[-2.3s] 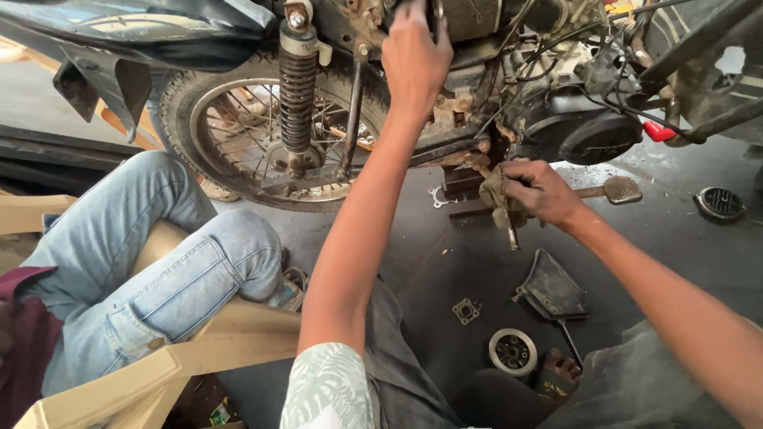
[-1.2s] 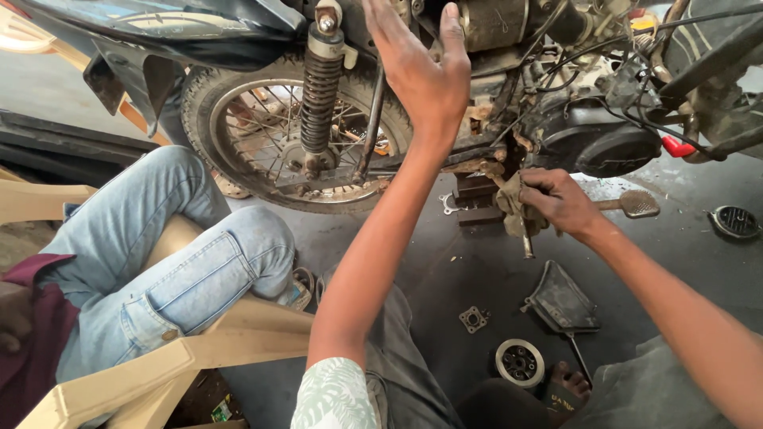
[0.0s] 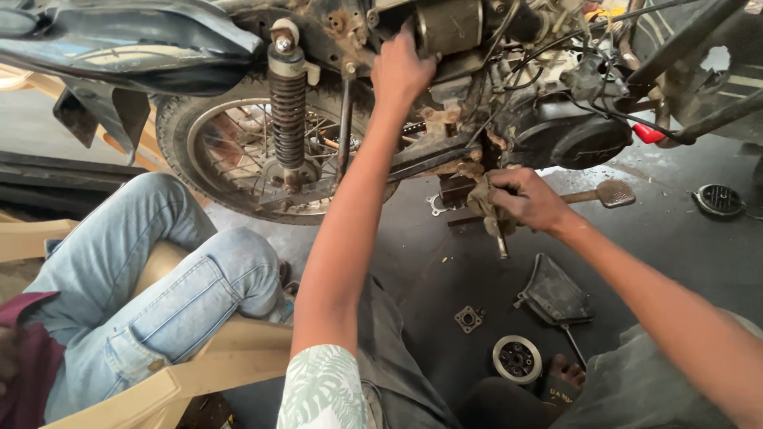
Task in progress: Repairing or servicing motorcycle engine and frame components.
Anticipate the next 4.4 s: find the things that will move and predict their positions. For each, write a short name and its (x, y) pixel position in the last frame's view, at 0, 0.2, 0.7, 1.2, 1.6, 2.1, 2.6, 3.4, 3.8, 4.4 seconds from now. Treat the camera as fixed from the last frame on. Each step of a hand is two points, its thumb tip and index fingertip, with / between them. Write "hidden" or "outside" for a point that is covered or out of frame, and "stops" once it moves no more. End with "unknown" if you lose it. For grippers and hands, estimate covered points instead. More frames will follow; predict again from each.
dirty olive-brown rag: (485, 200) (485, 201) (482, 197) (491, 193) (491, 197) (489, 195) (490, 194) (480, 193) (491, 169) (441, 147)
left hand: (431, 59)/(409, 14) (441, 58)/(416, 17) (452, 112)/(445, 90) (453, 102)/(443, 76) (453, 58)/(429, 17) (458, 32)/outside (458, 53)/outside (429, 53)/(426, 12) (467, 125)/(472, 121) (416, 109)/(430, 115)
right hand: (489, 196)/(491, 199) (489, 197)/(487, 200) (488, 193)/(483, 194) (499, 188)/(495, 200) (498, 188)/(494, 197) (492, 188)/(496, 193) (484, 189)/(482, 192) (485, 187)/(501, 192) (485, 157)/(475, 160) (460, 139)/(462, 109)

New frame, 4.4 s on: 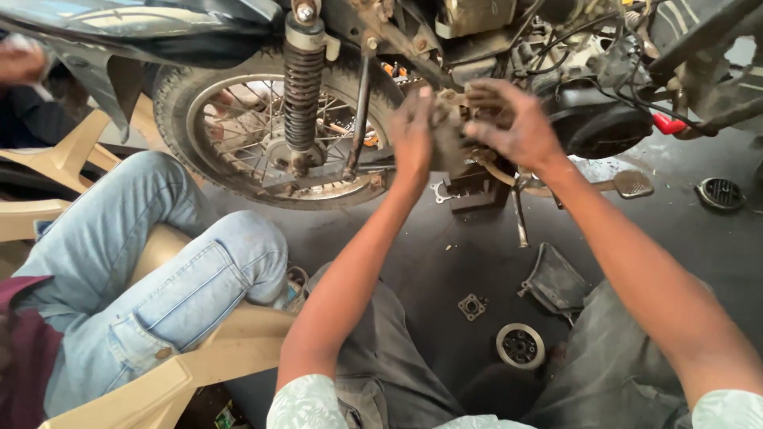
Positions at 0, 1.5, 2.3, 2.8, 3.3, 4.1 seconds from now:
dirty olive-brown rag: (451, 131) (465, 129) (474, 131) (474, 131) (469, 129) (482, 113)
left hand: (426, 91)/(438, 98) outside outside outside outside/(419, 2) outside
right hand: (472, 123)/(474, 92) (472, 136)/(464, 129) (471, 137)/(464, 134) (475, 136)/(467, 132) (474, 133)/(465, 124) (492, 121)/(482, 114)

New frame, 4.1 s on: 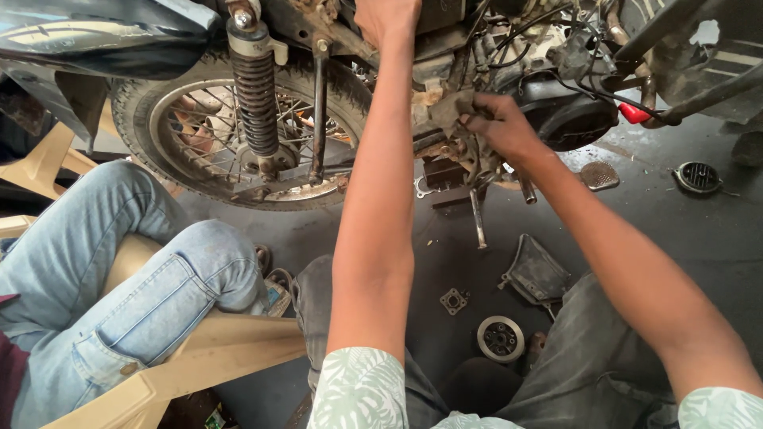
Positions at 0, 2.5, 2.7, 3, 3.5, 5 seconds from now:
dirty olive-brown rag: (453, 113) hidden (366, 24) (430, 10) (405, 20) (516, 26)

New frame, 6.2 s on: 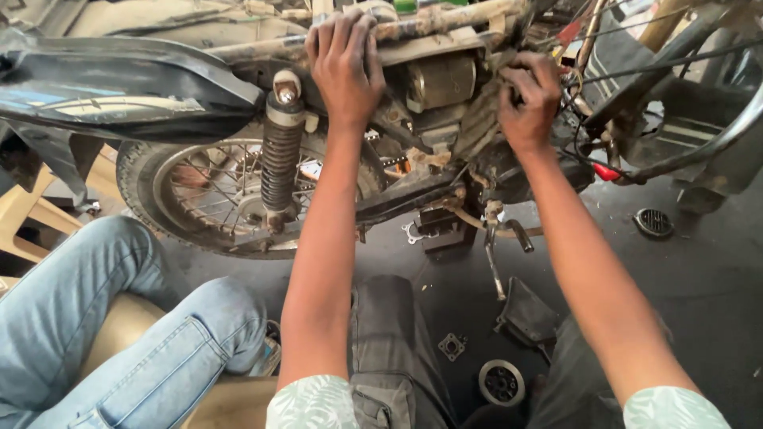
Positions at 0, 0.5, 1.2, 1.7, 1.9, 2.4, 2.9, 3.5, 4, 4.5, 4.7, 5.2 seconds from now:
dirty olive-brown rag: (483, 117) (498, 127) (504, 156) (494, 159) (455, 176) (513, 164) (494, 149) (475, 184) (460, 194) (455, 168) (553, 120) (621, 153)
right hand: (507, 77)/(506, 69) (539, 66)/(553, 61) (500, 91)/(503, 64) (506, 99)/(501, 80) (483, 119)/(494, 83) (516, 110)/(506, 101) (514, 114)/(506, 95) (485, 144)/(472, 131) (460, 155)/(451, 140) (496, 114)/(491, 93) (615, 132)/(610, 92) (674, 110)/(608, 88)

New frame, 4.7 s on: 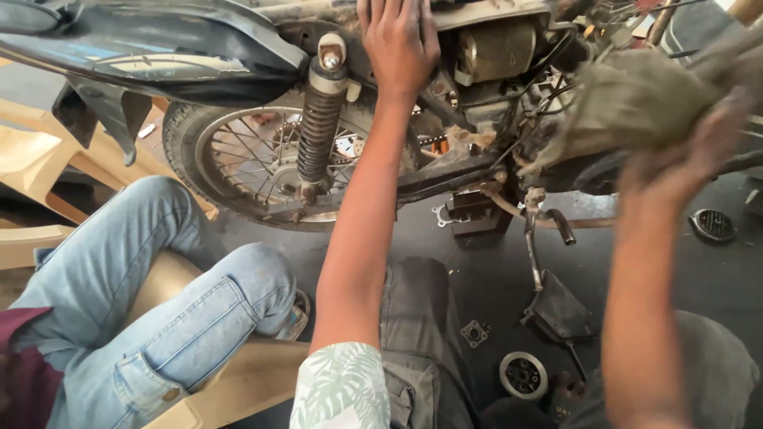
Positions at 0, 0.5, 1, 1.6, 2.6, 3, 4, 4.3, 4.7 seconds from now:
dirty olive-brown rag: (626, 105) (698, 150) (588, 163) (534, 178) (484, 139) (500, 147) (469, 97) (464, 93) hidden
left hand: (423, 8)/outside (430, 3)/outside (444, 40)/(449, 17) (510, 172)/(500, 176) (458, 152)/(449, 129) (449, 156)/(446, 131) (444, 152)/(441, 123) (448, 148)/(441, 125) (451, 150)/(438, 118)
right hand: (702, 123)/(700, 78) outside/(696, 74) (677, 91)/(621, 74) (578, 144)/(584, 132) (480, 154)/(478, 147) (497, 143)/(494, 141) (439, 120)/(461, 78) (439, 126)/(454, 86) (439, 125)/(465, 96)

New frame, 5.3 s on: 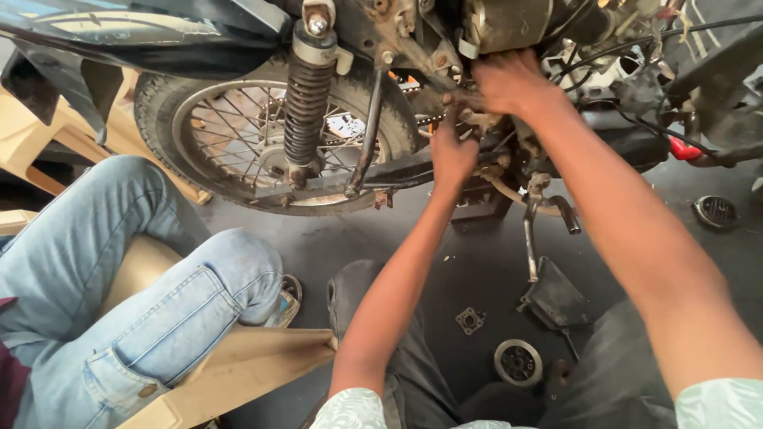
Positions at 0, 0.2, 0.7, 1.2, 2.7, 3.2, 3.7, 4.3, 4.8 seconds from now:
dirty olive-brown rag: hidden hidden (517, 113) (494, 81) (483, 94) (569, 77) (465, 81) (467, 76) (467, 31)
left hand: (472, 132)/(460, 99) (470, 129)/(459, 104) (473, 129)/(463, 98) (479, 126)/(469, 99) (480, 131)/(462, 99) (488, 130)/(467, 100) (491, 132)/(472, 105) (499, 135)/(472, 111) (499, 133)/(474, 110)
right hand: (452, 99)/(483, 66) (451, 107)/(488, 73) (450, 83)/(489, 82) (503, 111)/(503, 81) (475, 117)/(491, 72) (576, 55)/(591, 42) (416, 52)/(467, 40) (423, 76)/(473, 33) (442, 80)/(486, 30)

